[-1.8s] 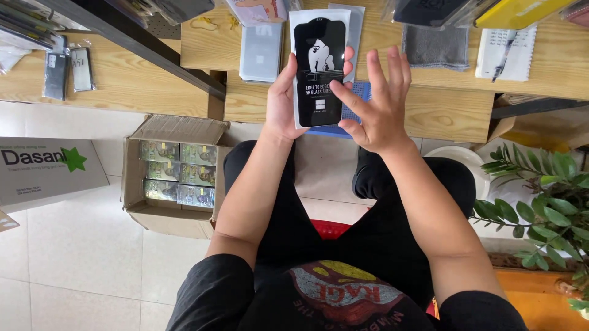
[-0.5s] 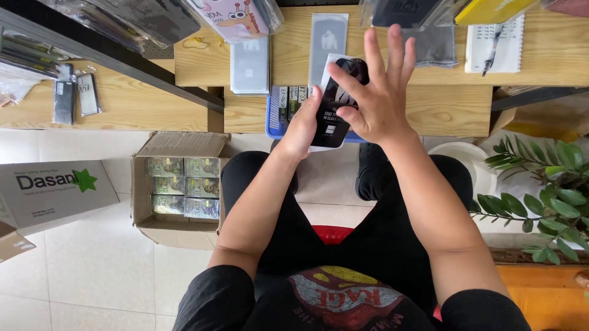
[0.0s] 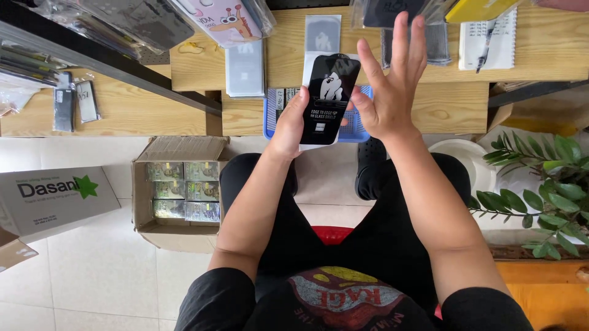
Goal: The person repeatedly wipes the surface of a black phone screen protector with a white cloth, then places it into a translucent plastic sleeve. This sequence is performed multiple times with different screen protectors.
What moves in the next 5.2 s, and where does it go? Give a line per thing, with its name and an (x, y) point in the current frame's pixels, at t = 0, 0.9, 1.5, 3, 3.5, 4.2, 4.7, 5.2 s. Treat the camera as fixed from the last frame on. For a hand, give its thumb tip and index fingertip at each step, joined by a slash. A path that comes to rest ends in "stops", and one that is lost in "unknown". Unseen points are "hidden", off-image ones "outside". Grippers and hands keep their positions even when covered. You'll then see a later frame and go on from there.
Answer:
black screen protector with gorilla print: (328, 98) (322, 95) (302, 81) (288, 73) (299, 78) (289, 79) (304, 82) (309, 84)
translucent white plastic sleeve: (311, 74) (317, 91) (293, 78) (285, 89) (296, 95) (292, 98) (299, 98) (301, 89)
left hand: (305, 88)/(344, 88) (296, 80)/(340, 74) (277, 69)/(315, 62) (261, 68)/(287, 56) (269, 71)/(307, 69) (259, 69)/(299, 67) (275, 70)/(307, 71) (305, 73)/(300, 62)
right hand: (359, 97)/(360, 44) (356, 102)/(350, 47) (327, 125)/(319, 72) (322, 137)/(315, 90) (317, 143)/(303, 101) (330, 133)/(316, 91) (321, 144)/(304, 102) (331, 153)/(311, 111)

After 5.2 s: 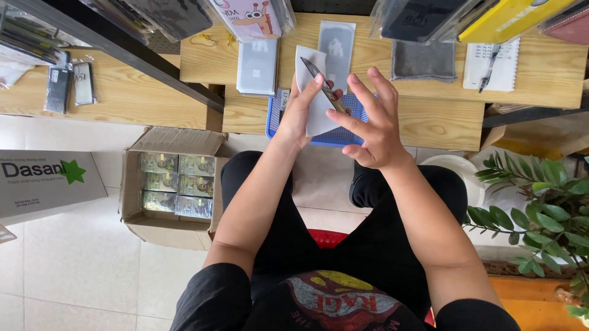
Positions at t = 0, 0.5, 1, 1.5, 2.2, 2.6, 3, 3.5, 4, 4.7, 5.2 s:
black screen protector with gorilla print: (324, 87) (352, 103) (359, 117) (366, 111) (397, 100) (394, 98) stops
translucent white plastic sleeve: (315, 92) (338, 109) (348, 98) (340, 88) (317, 73) (319, 74) (321, 75) (323, 76) stops
left hand: (323, 76)/(316, 66) (345, 104)/(356, 70) (367, 143)/(341, 60) (358, 122)/(327, 56) (335, 87)/(323, 72) (337, 88)/(325, 72) (337, 89)/(328, 77) stops
right hand: (344, 156)/(326, 113) (378, 116)/(341, 102) (395, 97)/(353, 79) (387, 98)/(355, 74) (447, 79)/(393, 53) (442, 75)/(390, 52) (441, 72)/(383, 59) (440, 71)/(389, 72) (442, 73)/(380, 71) (442, 73)/(382, 71) (440, 78)/(390, 84)

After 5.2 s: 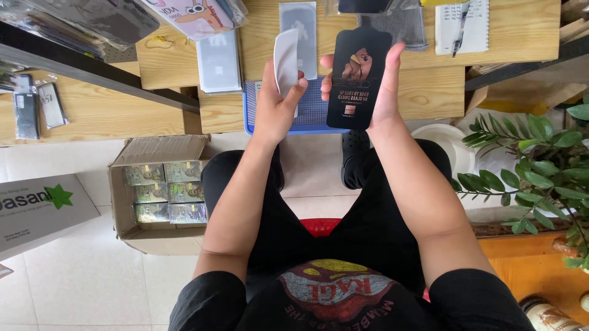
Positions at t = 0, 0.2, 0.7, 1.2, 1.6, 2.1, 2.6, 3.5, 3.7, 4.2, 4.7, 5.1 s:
black screen protector with gorilla print: (357, 78) (357, 79) (356, 81) (356, 80) (357, 81) (358, 78) (358, 75) (356, 78) (355, 80) (355, 81) (354, 82) (336, 68)
translucent white plastic sleeve: (286, 67) (287, 67) (288, 68) (289, 68) (289, 68) (290, 68) (290, 68) (289, 66) (289, 66) (290, 67) (290, 68) (312, 75)
left hand: (304, 78)/(293, 63) (305, 79)/(293, 62) (305, 80)/(295, 65) (306, 80)/(296, 68) (306, 81)/(296, 67) (307, 81)/(296, 64) (307, 81)/(296, 63) (306, 81)/(293, 59) (307, 81)/(293, 58) (307, 82)/(296, 62) (296, 75)/(298, 66) (309, 83)/(317, 76)
right hand: (403, 49)/(353, 63) (402, 49)/(341, 58) (402, 53)/(357, 71) (402, 52)/(348, 66) (402, 51)/(345, 62) (403, 47)/(346, 52) (401, 41)/(346, 58) (402, 48)/(343, 56) (400, 50)/(328, 62) (401, 51)/(325, 68) (396, 54)/(328, 63) (334, 58)/(351, 23)

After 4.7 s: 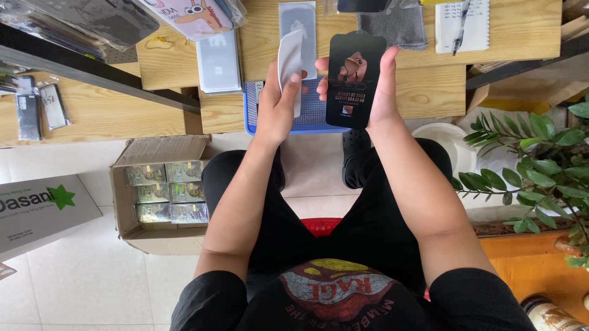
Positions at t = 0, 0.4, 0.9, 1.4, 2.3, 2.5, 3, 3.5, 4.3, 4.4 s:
black screen protector with gorilla print: (353, 81) (336, 68) (317, 78) (293, 73) (287, 69) (292, 77) (305, 84) (287, 75) (309, 85) (313, 87)
translucent white plastic sleeve: (290, 67) (311, 75) (288, 64) (259, 58) (260, 40) (271, 43) (286, 47) (266, 40) (296, 53) (304, 48)
left hand: (296, 75)/(298, 65) (309, 83)/(317, 76) (291, 72)/(331, 73) (268, 72)/(314, 59) (258, 61)/(296, 55) (257, 55)/(309, 59) (277, 67)/(315, 56) (259, 62)/(302, 58) (284, 72)/(313, 65) (292, 75)/(320, 66)
right hand: (396, 52)/(328, 62) (334, 57)/(351, 22) (358, 50)/(350, 30) (342, 59)/(336, 52) (289, 152)/(270, 121) (294, 147)/(273, 112) (301, 131)/(281, 83) (293, 143)/(274, 94) (302, 130)/(282, 80) (312, 112)/(291, 60)

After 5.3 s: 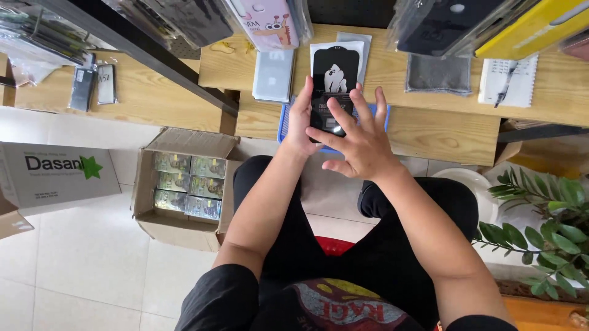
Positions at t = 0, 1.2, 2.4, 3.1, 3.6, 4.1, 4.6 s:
black screen protector with gorilla print: (333, 94) (348, 109) (345, 100) (321, 94) (346, 107) (356, 118) (356, 117)
translucent white plastic sleeve: (320, 57) (340, 78) (335, 65) (337, 67) (338, 68) (351, 82) (351, 82)
left hand: (305, 69)/(354, 78) (325, 93)/(369, 102) (326, 88)/(353, 94) (293, 79)/(342, 78) (321, 88)/(364, 87) (336, 96)/(375, 115) (338, 96)/(374, 112)
right hand: (321, 168)/(305, 131) (390, 113)/(389, 63) (340, 140)/(345, 87) (319, 174)/(306, 135) (335, 161)/(321, 117) (380, 125)/(384, 72) (381, 117)/(383, 70)

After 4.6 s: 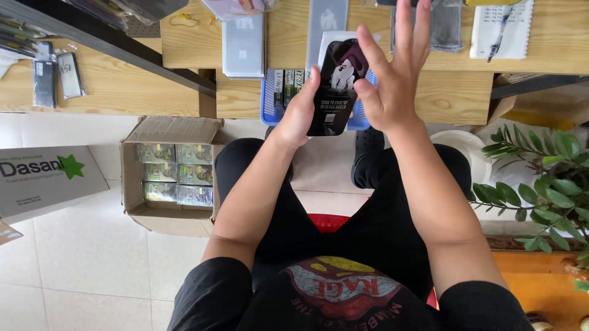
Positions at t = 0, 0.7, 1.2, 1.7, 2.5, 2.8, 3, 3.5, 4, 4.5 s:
black screen protector with gorilla print: (337, 87) (356, 67) (395, 78) (417, 30) (333, 72) (326, 71) (308, 65) hidden hidden hidden
translucent white plastic sleeve: (328, 48) (345, 60) (317, 66) (338, 59) (331, 72) (324, 72) (305, 66) (249, 32) (249, 28) (238, 47)
screen protector in translucent sleeve: (326, 20) (326, 20) (326, 20) (326, 20) (326, 20) (326, 20) (326, 20) (326, 20) (320, 39) (307, 46)
left hand: (314, 66)/(356, 81) (343, 81)/(347, 45) (306, 54)/(329, 67) (330, 70)/(330, 56) (331, 67)/(331, 67) (324, 55)/(322, 49) (302, 51)/(276, 42) (269, 53)/(240, 29) (265, 42)/(237, 24) (286, 26)/(323, 28)
right hand: (362, 86)/(361, 30) (364, 66)/(380, 20) (434, 46)/(397, 11) (474, 16)/outside (337, 69)/(354, 24) (340, 67)/(359, 25) (323, 90)/(323, 95) (318, 88)/(319, 55) (333, 70)/(323, 63) (329, 92)/(321, 88)

